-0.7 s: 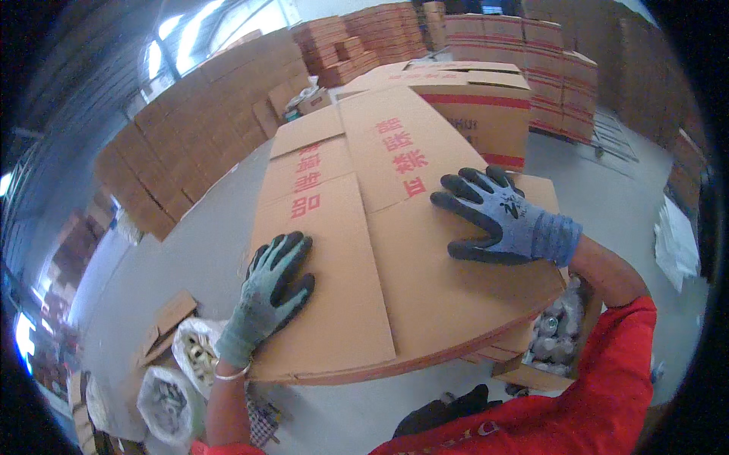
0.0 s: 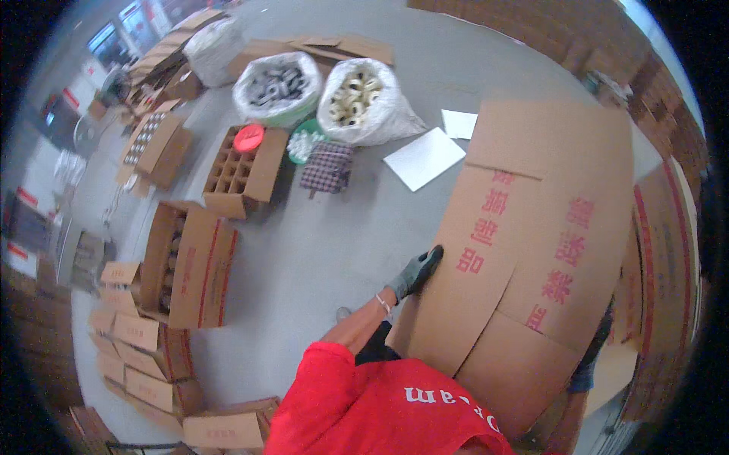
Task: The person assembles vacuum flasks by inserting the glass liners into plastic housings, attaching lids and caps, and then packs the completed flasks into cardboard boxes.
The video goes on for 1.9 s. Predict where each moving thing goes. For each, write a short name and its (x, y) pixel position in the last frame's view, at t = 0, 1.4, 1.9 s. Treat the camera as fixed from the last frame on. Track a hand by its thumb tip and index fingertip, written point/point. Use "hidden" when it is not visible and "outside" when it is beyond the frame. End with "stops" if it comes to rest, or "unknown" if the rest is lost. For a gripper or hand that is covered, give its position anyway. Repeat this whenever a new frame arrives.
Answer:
large cardboard box with red lettering: (518, 256) (294, 268) (294, 269)
left hand: (435, 248)/(437, 251) (341, 269)/(334, 262) (346, 284)/(341, 288)
right hand: (596, 311)/(602, 297) (338, 259)/(338, 253) (325, 270)/(320, 269)

